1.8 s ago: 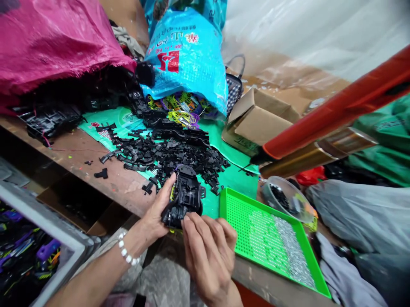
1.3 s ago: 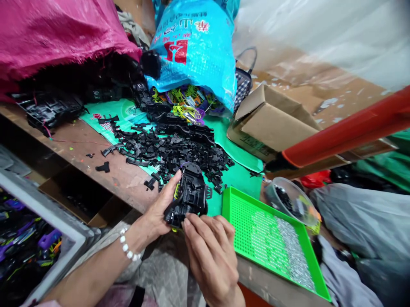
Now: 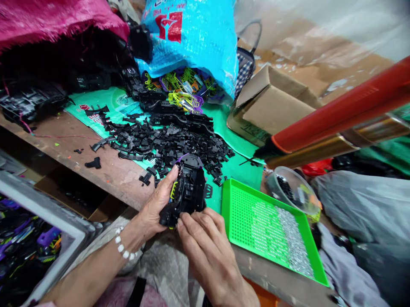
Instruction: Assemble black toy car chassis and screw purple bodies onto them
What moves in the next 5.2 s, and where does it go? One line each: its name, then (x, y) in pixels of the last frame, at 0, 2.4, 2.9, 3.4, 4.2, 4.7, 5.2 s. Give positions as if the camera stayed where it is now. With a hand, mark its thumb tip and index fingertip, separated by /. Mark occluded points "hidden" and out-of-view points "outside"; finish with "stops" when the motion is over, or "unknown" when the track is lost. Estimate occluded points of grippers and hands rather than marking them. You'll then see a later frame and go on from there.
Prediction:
left hand: (178, 168)/(194, 168) (169, 169)/(188, 170) (172, 172)/(191, 179) (173, 172)/(193, 176) (172, 171)/(193, 182) (170, 172)/(194, 180) unknown
right hand: (193, 245)/(175, 228) (186, 230)/(182, 223) (186, 233)/(178, 227) (187, 230)/(175, 230) (189, 235)/(176, 230) (188, 240)/(176, 226) (187, 238)/(175, 229)

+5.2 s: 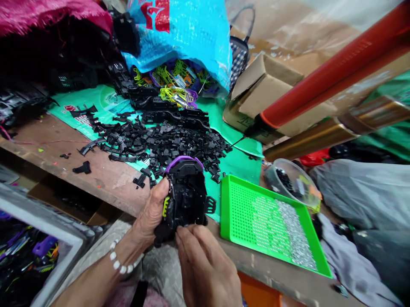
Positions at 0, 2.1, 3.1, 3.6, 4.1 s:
black toy car chassis with purple body: (184, 199) (194, 257) (168, 297) outside outside
right hand: (185, 243)/(173, 234) (217, 224)/(205, 196) (191, 267)/(197, 267) (188, 282)/(182, 275) (174, 302)/(171, 302)

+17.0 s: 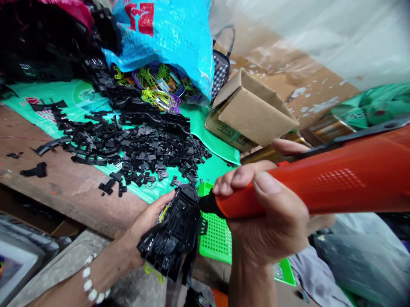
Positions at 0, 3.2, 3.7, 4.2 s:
red electric screwdriver: (314, 183) (306, 173) (309, 171) (328, 179)
left hand: (178, 195)/(182, 194) (180, 194)/(183, 196) (181, 195)/(187, 198) (173, 191)/(190, 200)
right hand: (257, 170)/(288, 148) (255, 159)/(276, 152) (220, 177)/(244, 150) (285, 160)/(326, 138)

